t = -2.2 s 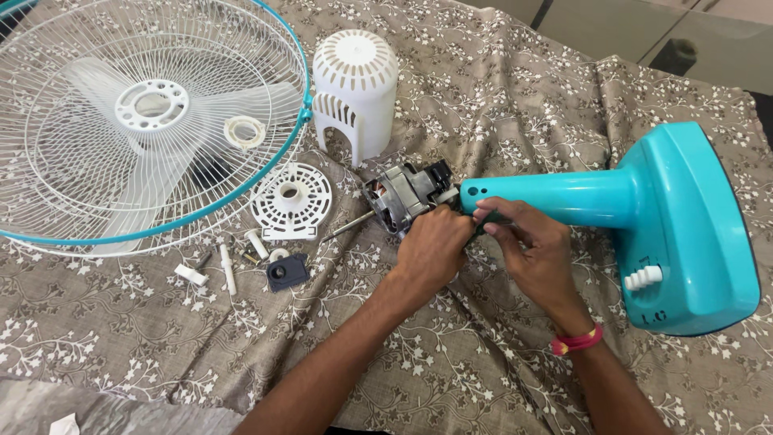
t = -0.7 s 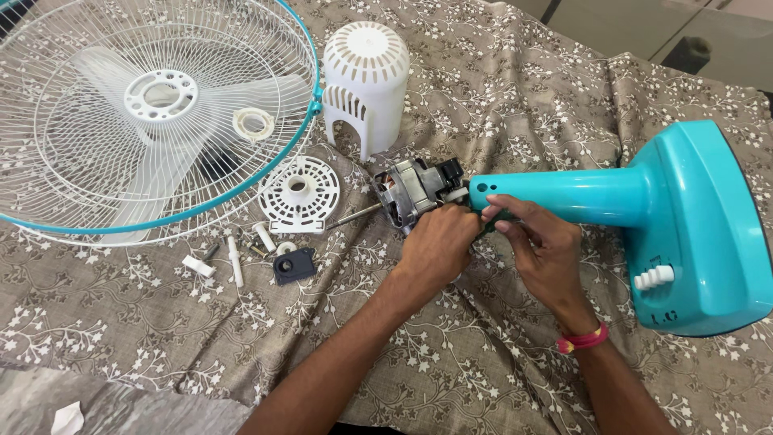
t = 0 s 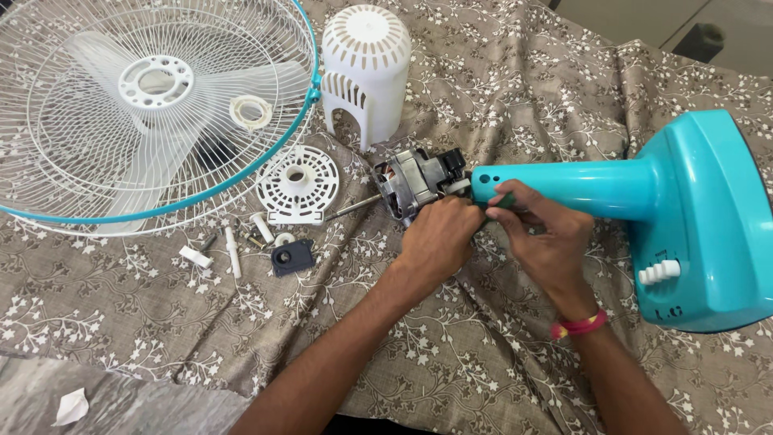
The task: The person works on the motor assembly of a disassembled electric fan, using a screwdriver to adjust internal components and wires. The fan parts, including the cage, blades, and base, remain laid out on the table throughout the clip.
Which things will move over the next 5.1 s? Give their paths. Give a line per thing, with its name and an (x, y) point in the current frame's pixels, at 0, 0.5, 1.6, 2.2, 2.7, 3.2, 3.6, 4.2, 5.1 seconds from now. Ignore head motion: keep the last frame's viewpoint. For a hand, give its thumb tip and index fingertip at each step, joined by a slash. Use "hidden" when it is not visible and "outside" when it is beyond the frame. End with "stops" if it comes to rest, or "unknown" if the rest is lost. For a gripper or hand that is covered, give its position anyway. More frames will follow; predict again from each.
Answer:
green-handled screwdriver: (496, 203) (492, 205) (485, 210) (493, 210) (488, 211) (494, 213) (503, 212) (481, 215) (489, 211)
left hand: (462, 237)/(469, 227) (458, 238)/(465, 229) (459, 240)/(466, 229) (460, 245)/(469, 226) (486, 229)/(479, 216) (467, 233)/(483, 217) (477, 229)/(484, 221) (463, 238)/(480, 226) (474, 235)/(477, 229)
right hand: (493, 205)/(501, 180) (517, 208)/(520, 177) (503, 211)/(501, 183) (495, 214)/(491, 190) (496, 214)/(491, 194) (509, 203)/(495, 173) (523, 130)/(484, 77) (477, 141)/(448, 107) (495, 133)/(450, 94)

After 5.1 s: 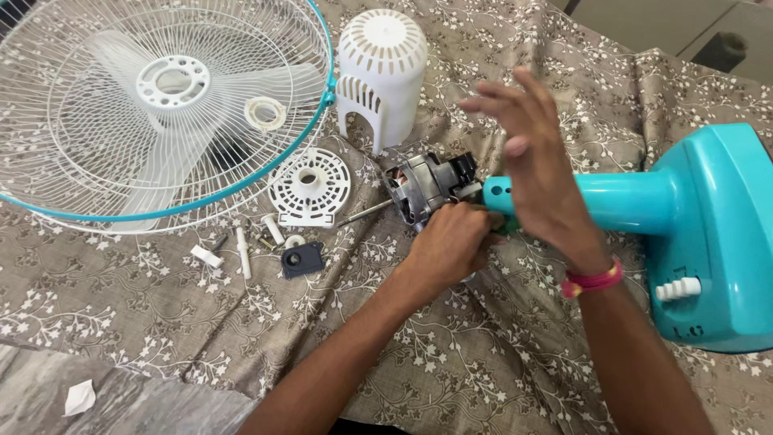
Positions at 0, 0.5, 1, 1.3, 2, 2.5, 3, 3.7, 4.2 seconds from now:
green-handled screwdriver: (508, 226) (509, 225) (509, 224) (509, 230) (514, 262) stops
bundle of thin motor wires: hidden hidden hidden hidden (495, 233) (506, 227) (511, 230) (508, 218) (507, 217)
left hand: (485, 243)/(489, 238) (488, 248)/(492, 234) (480, 240)/(491, 229) (487, 244)/(491, 229) (470, 238)/(493, 206) (497, 236)/(510, 211) (497, 234)/(511, 218) (503, 225)/(507, 212) (499, 223)/(501, 216)
right hand: (514, 145)/(467, 102) (478, 163)/(460, 130) (497, 167)/(492, 156) (500, 204)/(508, 192) (526, 225)/(531, 217) (526, 249)/(530, 245) (527, 245)/(518, 250) (516, 222)/(522, 211) (511, 223)/(518, 212)

